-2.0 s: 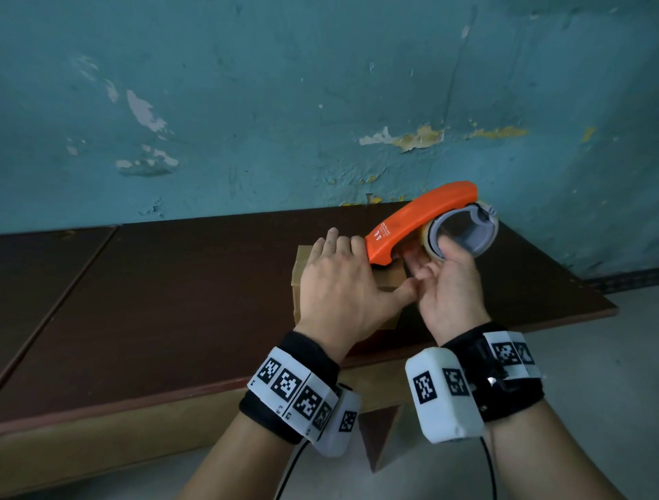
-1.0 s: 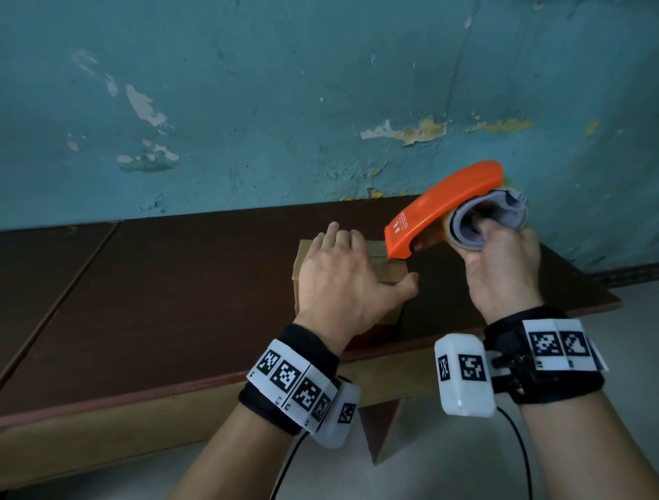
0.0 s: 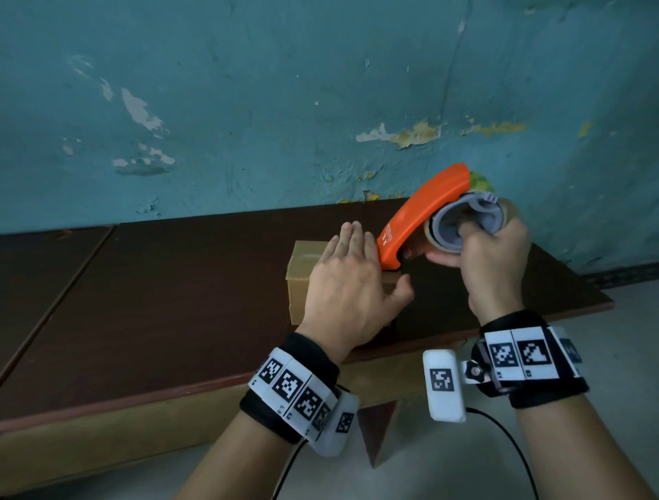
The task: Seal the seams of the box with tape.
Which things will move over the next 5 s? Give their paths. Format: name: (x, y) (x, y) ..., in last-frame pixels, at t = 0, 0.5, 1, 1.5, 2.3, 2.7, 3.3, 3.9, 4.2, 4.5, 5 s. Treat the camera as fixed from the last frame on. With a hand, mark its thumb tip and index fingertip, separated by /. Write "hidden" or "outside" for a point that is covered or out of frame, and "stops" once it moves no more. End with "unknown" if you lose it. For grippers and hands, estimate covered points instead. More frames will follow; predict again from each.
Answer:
orange tape cutter with tape roll: (447, 212) (442, 209) (444, 211) (455, 204) (474, 210) (468, 216) (461, 212) (464, 218) (470, 217) (473, 216) (477, 216)
left hand: (405, 277)/(365, 231) (406, 278)/(364, 233) (421, 280)/(368, 245) (411, 281)/(371, 264) (411, 280)/(369, 251) (410, 279)/(367, 245) (405, 275)/(380, 237) (406, 277)/(380, 243) (410, 288)/(382, 237) (408, 286)/(382, 237) (405, 284)/(381, 238)
right hand: (465, 225)/(462, 205) (432, 216)/(437, 216) (437, 225)/(437, 228) (453, 226)/(457, 227) (481, 227)/(490, 231) (473, 225)/(475, 227) (468, 222)/(477, 225) (456, 233)/(454, 232) (464, 233)/(462, 226) (470, 235)/(469, 228) (479, 231)/(474, 226)

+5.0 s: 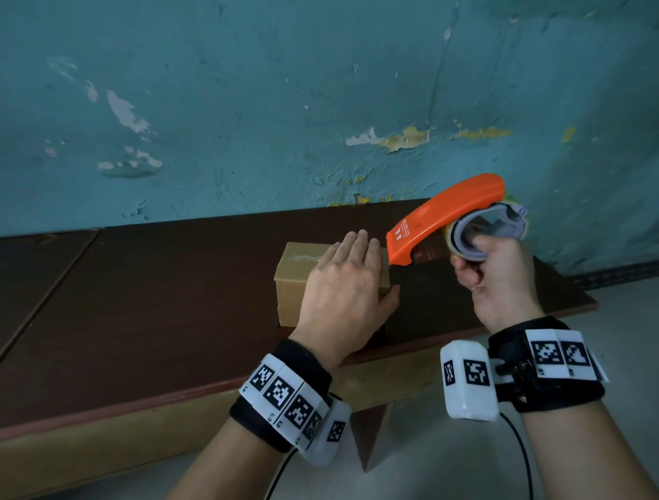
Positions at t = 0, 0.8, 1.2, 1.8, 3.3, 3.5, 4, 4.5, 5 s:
orange tape cutter with tape roll: (463, 220) (492, 222) (490, 225) (464, 243) (450, 242) (440, 243) (439, 240) (430, 238) (422, 239)
left hand: (393, 287)/(369, 241) (387, 280)/(364, 236) (385, 282)/(362, 238) (392, 285)/(368, 232) (392, 296)/(370, 229) (393, 299)/(370, 230) (392, 301)/(371, 232) (388, 306)/(368, 236) (386, 311)/(364, 244)
right hand: (465, 234)/(460, 229) (500, 239)/(507, 238) (502, 239)/(509, 239) (478, 253)/(478, 252) (458, 248)/(452, 252) (448, 252)/(440, 253) (435, 249)/(436, 248) (426, 247)/(420, 244) (419, 247)/(414, 243)

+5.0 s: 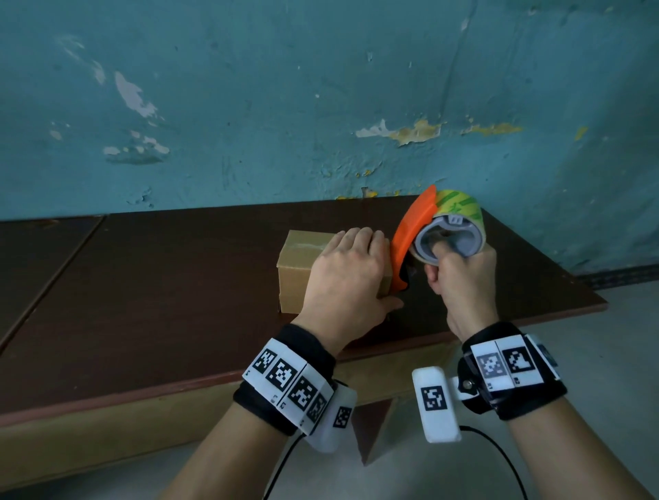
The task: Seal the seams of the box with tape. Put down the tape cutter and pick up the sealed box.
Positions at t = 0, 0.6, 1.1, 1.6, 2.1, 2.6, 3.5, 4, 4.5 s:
small brown cardboard box: (335, 273) (335, 273) (335, 273) (335, 273) (335, 273) (350, 209) (332, 245) (334, 285) (339, 289)
orange tape cutter with tape roll: (439, 232) (430, 245) (477, 232) (449, 252) (449, 252) (449, 258) (455, 259) stops
left hand: (398, 304)/(376, 237) (401, 302)/(375, 225) (393, 311)/(378, 223) (392, 309)/(377, 224) (388, 310)/(375, 226) (375, 254)/(324, 148) (282, 247)/(287, 223) (274, 229)/(309, 248) (301, 276)/(309, 245)
right hand: (433, 241)/(429, 236) (431, 256)/(427, 252) (479, 256)/(497, 227) (450, 280)/(457, 235) (452, 282)/(458, 239) (463, 264)/(468, 243) (418, 219)/(384, 216) (391, 222)/(356, 227) (387, 231)/(357, 231)

